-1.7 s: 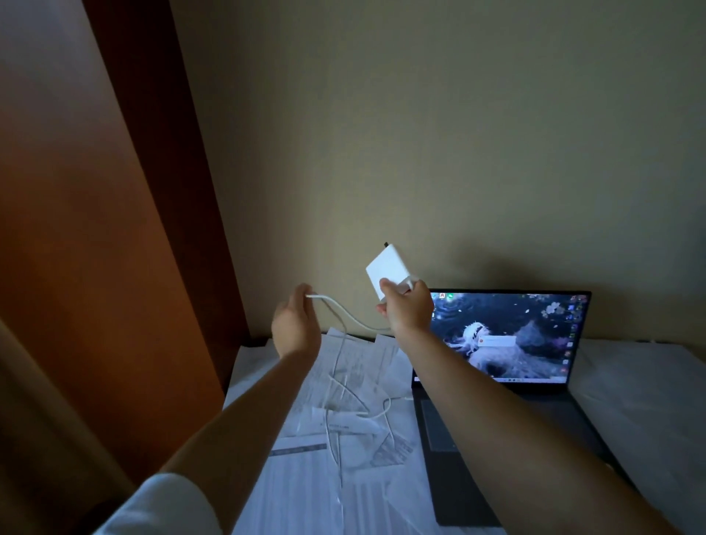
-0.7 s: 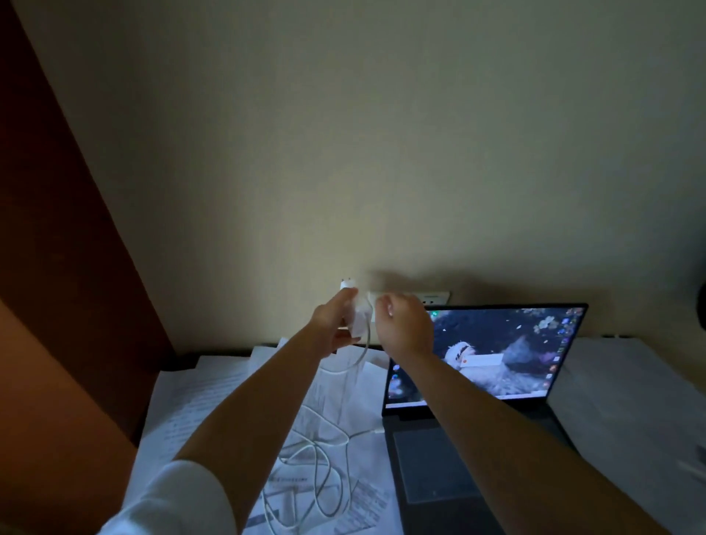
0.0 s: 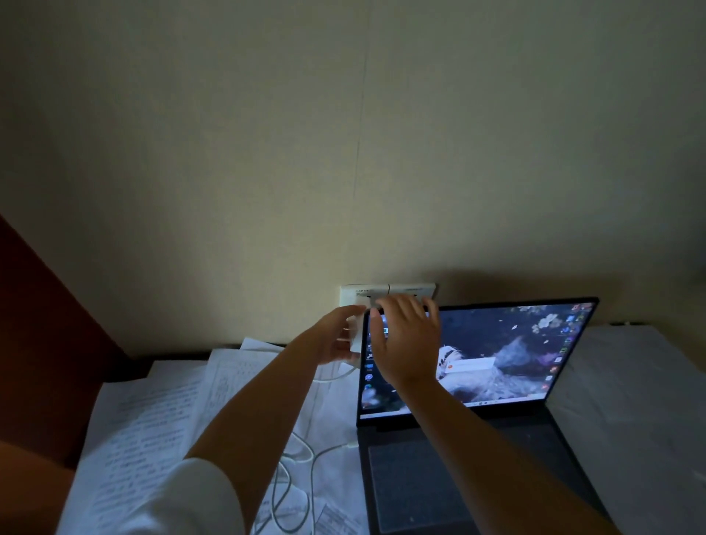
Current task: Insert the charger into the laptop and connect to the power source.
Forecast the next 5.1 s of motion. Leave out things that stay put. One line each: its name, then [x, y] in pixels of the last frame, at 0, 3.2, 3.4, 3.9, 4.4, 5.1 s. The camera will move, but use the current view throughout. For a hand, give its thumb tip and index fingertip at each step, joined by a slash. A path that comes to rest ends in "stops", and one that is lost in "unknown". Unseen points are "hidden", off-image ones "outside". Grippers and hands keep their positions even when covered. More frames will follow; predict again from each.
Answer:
white charger with cable: [357, 328] hidden hidden [364, 302] [357, 308] [357, 308]
left hand: [368, 312]/[371, 329] [369, 308]/[374, 310] [372, 297]/[373, 309] [387, 292]/[378, 312] [355, 306]/[351, 321] [384, 527]/[362, 494]
right hand: [380, 305]/[381, 310] [377, 306]/[379, 312] [378, 308]/[379, 314] [377, 306]/[379, 312] [371, 310]/[377, 308] [372, 343]/[394, 300]

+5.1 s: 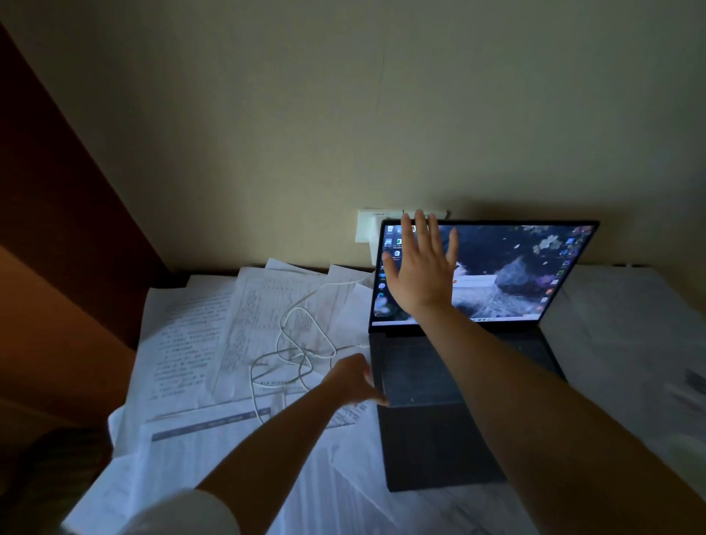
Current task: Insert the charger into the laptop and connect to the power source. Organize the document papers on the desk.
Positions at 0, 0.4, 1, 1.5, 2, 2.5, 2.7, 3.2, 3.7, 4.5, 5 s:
table sheet with dark header bar: [204, 469] [204, 469] [204, 469] [204, 469] [204, 469] [204, 469] [204, 469] [204, 469] [204, 469] [241, 479] [250, 496]
left hand: [391, 400]/[373, 378] [389, 418]/[371, 333] [385, 420]/[367, 333] [386, 418]/[369, 331] [377, 395]/[371, 332] [372, 400]/[364, 338] [369, 428]/[355, 367] outside/[293, 484] outside outside outside
right hand: [388, 249]/[409, 213] [387, 249]/[407, 212] [390, 235]/[399, 202] [388, 238]/[399, 204] [406, 274]/[417, 236] [424, 355]/[433, 311] [442, 399]/[446, 353] [418, 526]/[407, 474] outside outside outside

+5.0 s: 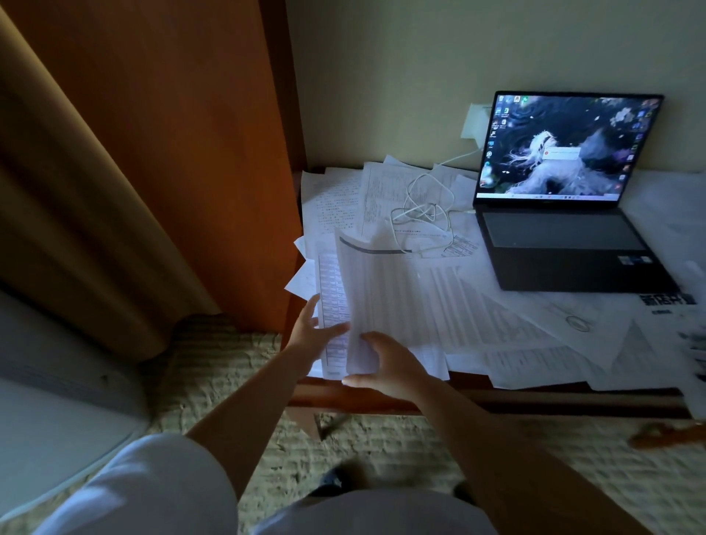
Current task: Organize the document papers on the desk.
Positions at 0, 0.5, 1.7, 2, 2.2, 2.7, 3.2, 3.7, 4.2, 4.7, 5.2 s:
table sheet with dark header bar: [388, 307] [379, 293] [277, 308] [294, 316] [314, 325] hidden hidden hidden hidden hidden hidden
stack of papers with dense table sheet: [333, 309] [328, 316] [252, 308] [271, 314] [294, 320] [301, 334] [240, 317] [246, 324] [269, 331] [282, 337] [272, 337]
sheet with faint diagram and stamp: [411, 288] [411, 288] [411, 288] [411, 291] [407, 292] [330, 331] [268, 321] [272, 331] [283, 345] hidden hidden
sheet with dense text lines: hidden hidden [332, 287] [332, 287] [332, 287] [332, 287] [332, 287] [327, 290] [281, 271] [283, 311] [263, 324]
left hand: [354, 323]/[323, 297] [313, 339]/[298, 313] [208, 362]/[215, 371] [224, 361]/[233, 361] [244, 358]/[249, 358] [251, 345]/[274, 349] [194, 375]/[200, 369] [194, 386]/[201, 380] [220, 381]/[224, 360] [206, 340]/[245, 351] [236, 380]/[240, 364]
right hand: [341, 380]/[357, 335] [365, 315]/[362, 316] [359, 348]/[380, 320] [388, 336]/[387, 320] [369, 314]/[364, 314] [269, 332]/[278, 354] [322, 357]/[340, 323] [380, 351]/[367, 343] [299, 320]/[290, 314] [325, 402]/[306, 387] [336, 379]/[324, 369]

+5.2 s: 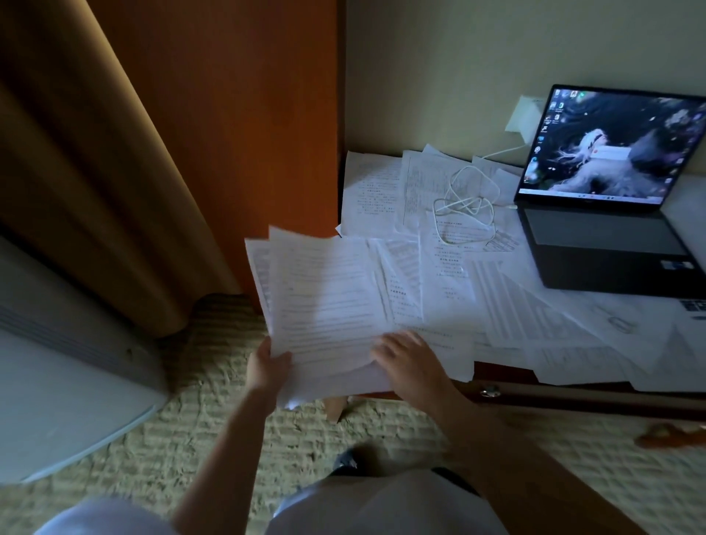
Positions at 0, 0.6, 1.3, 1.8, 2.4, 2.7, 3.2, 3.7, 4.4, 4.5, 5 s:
stack of papers with dense table sheet: [323, 320] [297, 341] [292, 358] [285, 359] [278, 358] [279, 350] [281, 370] [274, 376] [247, 390] [247, 388] [304, 371]
sheet with dense text lines: [325, 307] [302, 334] [295, 355] [288, 356] [279, 351] [279, 345] [277, 346] [275, 375] [244, 384] [242, 386] hidden
text sheet with bold headings: hidden [393, 303] [392, 307] [390, 301] [391, 305] [401, 302] [372, 338] [362, 316] [357, 297] [355, 293] [303, 309]
left hand: [287, 359]/[289, 345] [245, 408]/[252, 392] [240, 429]/[247, 415] [237, 428]/[243, 408] [232, 428]/[237, 408] [235, 420]/[239, 403] [269, 420]/[271, 396] [221, 444]/[233, 422] [195, 479]/[203, 468] [197, 476]/[202, 465] [273, 401]/[274, 386]
right hand: [386, 364]/[374, 355] [416, 366]/[405, 343] [406, 356]/[411, 366] [394, 348]/[399, 344] [391, 346]/[384, 352] [397, 333]/[393, 333] [323, 406]/[311, 399] [359, 347]/[346, 335] [353, 369]/[352, 352] [364, 349]/[360, 340] [314, 383]/[288, 376]

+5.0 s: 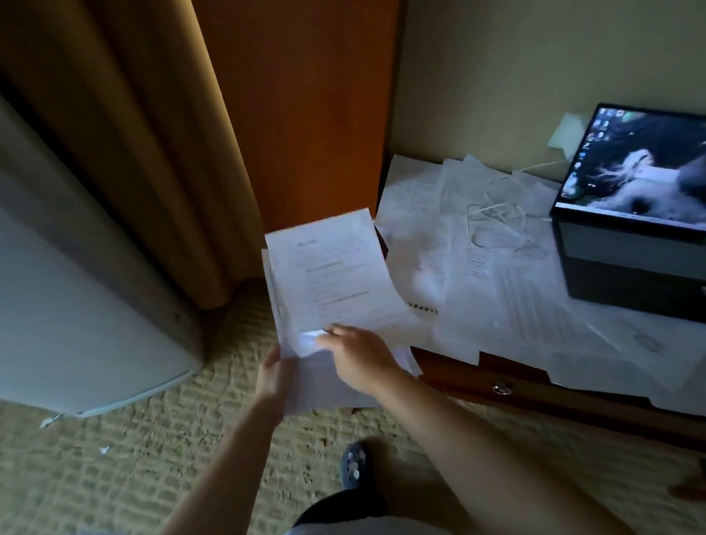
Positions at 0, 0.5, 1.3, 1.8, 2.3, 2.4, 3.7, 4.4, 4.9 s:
stack of papers with dense table sheet: [331, 336] [344, 330] [398, 236] [414, 231] [406, 217] [410, 222] [305, 271] [303, 309] [352, 341]
text sheet with bold headings: [336, 281] [345, 324] [399, 227] [414, 228] [406, 214] [410, 220] [305, 271] [303, 309] [352, 341]
title page with red stamp: [425, 298] [425, 298] [425, 298] [425, 298] [425, 298] [425, 298] [425, 298] [440, 290] [389, 231]
left hand: [302, 357]/[304, 345] [310, 361]/[310, 340] [370, 241]/[349, 224] [391, 211]/[353, 176] [385, 198]/[376, 194] [386, 208]/[376, 203] [289, 312]/[283, 308] [285, 359]/[277, 356] [320, 351]/[311, 318]
right hand: [339, 344]/[317, 336] [365, 330]/[373, 313] [451, 246]/[466, 215] [471, 196]/[521, 174] [469, 169]/[471, 176] [452, 192]/[457, 193] [405, 350]/[399, 308] [421, 337]/[409, 325] [375, 283]/[360, 280]

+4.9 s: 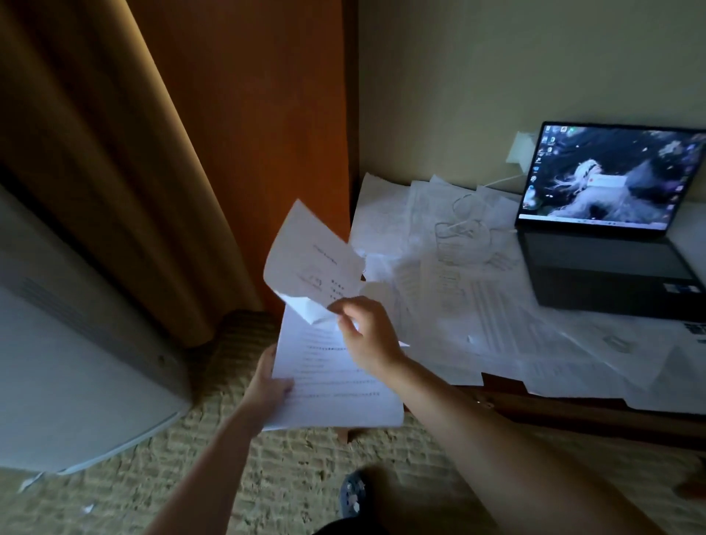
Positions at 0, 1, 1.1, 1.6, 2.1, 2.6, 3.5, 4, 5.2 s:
stack of papers with dense table sheet: [329, 370] [335, 364] [332, 365] [336, 358] [340, 358] [344, 356] [343, 312] [355, 278] [332, 349]
text sheet with bold headings: [329, 370] [324, 380] [320, 384] [329, 361] [318, 304] [312, 295] hidden hidden hidden
title page with red stamp: [320, 270] [353, 312] [351, 311] [285, 273] [329, 335] [332, 312] [329, 268] [339, 255] [321, 334]
faintly printed sheet: [425, 336] [425, 336] [425, 336] [425, 336] [425, 336] [425, 336] [425, 336] [425, 336] [368, 283]
left hand: [295, 383]/[286, 350] [301, 375]/[318, 344] [304, 372]/[322, 341] [307, 370]/[304, 336] [276, 354]/[294, 360] [292, 357]/[299, 360] [299, 325]/[303, 311] [331, 291]/[313, 275] [300, 375]/[299, 365]
right hand: [340, 312]/[326, 310] [359, 345]/[394, 333] [326, 357]/[355, 326] [357, 319]/[341, 315] [426, 346]/[412, 352] [403, 342]/[409, 334] [384, 311]/[389, 305] [406, 272]/[419, 260] [359, 321]/[352, 311]

